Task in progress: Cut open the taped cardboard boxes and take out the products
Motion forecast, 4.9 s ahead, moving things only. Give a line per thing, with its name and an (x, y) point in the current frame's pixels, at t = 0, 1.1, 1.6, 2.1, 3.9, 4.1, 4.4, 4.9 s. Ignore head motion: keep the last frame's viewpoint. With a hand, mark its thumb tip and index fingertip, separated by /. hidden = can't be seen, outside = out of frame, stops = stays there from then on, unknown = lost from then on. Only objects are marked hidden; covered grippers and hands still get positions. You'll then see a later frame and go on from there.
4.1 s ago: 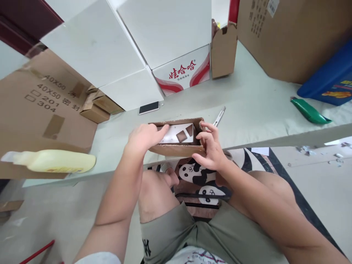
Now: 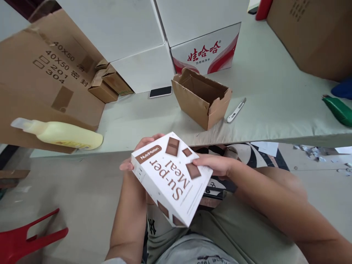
brown cardboard box with torn edges: (201, 99) (201, 99) (201, 99) (201, 99) hidden (250, 32) stops
white Super Meal product box: (172, 178) outside (253, 69) (240, 45) hidden hidden hidden hidden
left hand: (131, 165)/(155, 137) (151, 62)/(158, 62) (178, 106)/(181, 111) (174, 99)/(179, 105) (175, 108)/(176, 110) (177, 108)/(178, 109) (177, 110)/(178, 108) (152, 115)/(151, 113)

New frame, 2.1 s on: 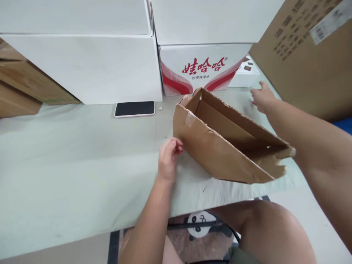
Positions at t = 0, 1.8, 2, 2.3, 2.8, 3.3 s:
brown cardboard box with torn edges: (228, 139) hidden (266, 62) stops
taped cardboard box with green print: (39, 79) (39, 79) (39, 79) (39, 79) (39, 79) (31, 77)
left hand: (176, 140)/(181, 147) (177, 155)/(179, 158) (179, 154)/(180, 154) (179, 157)/(181, 155) (130, 170)/(129, 169) (70, 185)/(67, 183)

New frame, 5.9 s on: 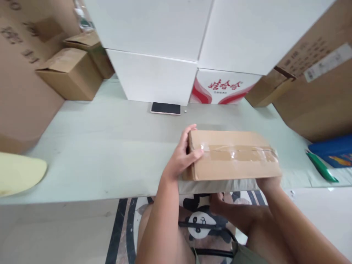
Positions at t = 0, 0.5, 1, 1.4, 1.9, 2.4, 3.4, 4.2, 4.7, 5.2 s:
taped cardboard box with green print: (232, 155) (234, 153) (261, 159) (262, 166) (266, 176) (263, 177) (259, 172) (238, 146) (230, 148) (276, 187)
white utility knife: hidden hidden (318, 162) outside outside outside outside (290, 158) (270, 164) (287, 159)
pale blue and white product box: hidden hidden hidden hidden hidden hidden hidden (242, 133) (261, 158) (291, 199)
left hand: (203, 150)/(196, 127) (218, 148)/(211, 128) (225, 156)/(222, 133) (231, 164)/(221, 137) (236, 165)/(231, 140) (235, 166)/(228, 140) (234, 161)/(226, 136) (217, 133)/(200, 126) (211, 161)/(196, 149) (241, 228)/(248, 208)

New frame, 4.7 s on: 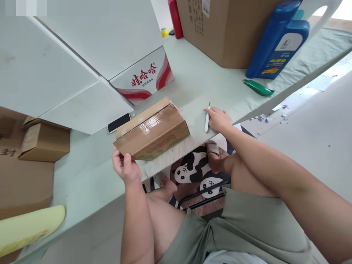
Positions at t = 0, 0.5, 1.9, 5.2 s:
taped cardboard box with green print: (152, 132) (166, 146) (164, 137) (132, 122)
pale blue and white product box: (153, 132) (163, 152) (161, 142) hidden
left hand: (128, 154)/(122, 150) (144, 186)/(149, 171) (141, 178)/(136, 166) unknown
right hand: (211, 117)/(203, 111) (192, 143)/(189, 147) (189, 158)/(188, 146) (174, 147)/(166, 137)

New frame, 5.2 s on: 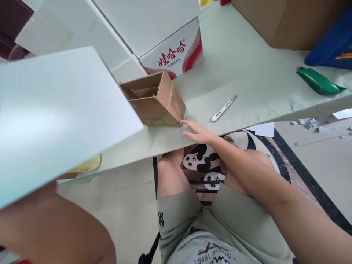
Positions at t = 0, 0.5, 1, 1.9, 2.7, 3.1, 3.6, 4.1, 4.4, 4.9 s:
taped cardboard box with green print: (155, 101) (155, 101) (155, 101) (155, 101) (155, 101) (155, 101) (153, 101) (182, 75) (213, 48) (211, 30)
pale blue and white product box: hidden (169, 204) (223, 128) (197, 55) (213, 39) (194, 37) (194, 37) (194, 37) (194, 37) hidden
right hand: (183, 133)/(178, 122) (187, 165)/(185, 178) (255, 145)/(229, 136) (215, 79)/(212, 75) (221, 33)/(228, 33) (200, 57)/(202, 56) (169, 96)/(170, 96) unknown

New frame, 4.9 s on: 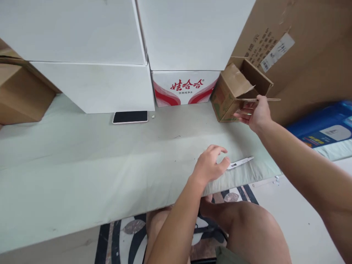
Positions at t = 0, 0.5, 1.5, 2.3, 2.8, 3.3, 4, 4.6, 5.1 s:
taped cardboard box with green print: (240, 90) (229, 83) stops
white utility knife: (240, 163) (240, 163) (240, 163) (240, 163) (240, 163) (240, 163) (234, 154) (292, 163) (249, 200)
small plain taped cardboard box: (22, 94) (22, 94) (25, 100) (30, 97) (110, 128) (192, 157) (176, 152) (211, 162) (219, 169)
left hand: (228, 159)/(229, 154) (214, 156)/(213, 157) (81, 163)/(82, 165) (78, 164)/(76, 166) (10, 197)/(2, 197) (168, 157)/(164, 146) (182, 168)/(166, 150) (183, 180)/(180, 162) (188, 188)/(186, 165)
right hand: (256, 96)/(247, 105) (191, 109)/(189, 116) outside outside (95, 146)/(78, 136) unknown

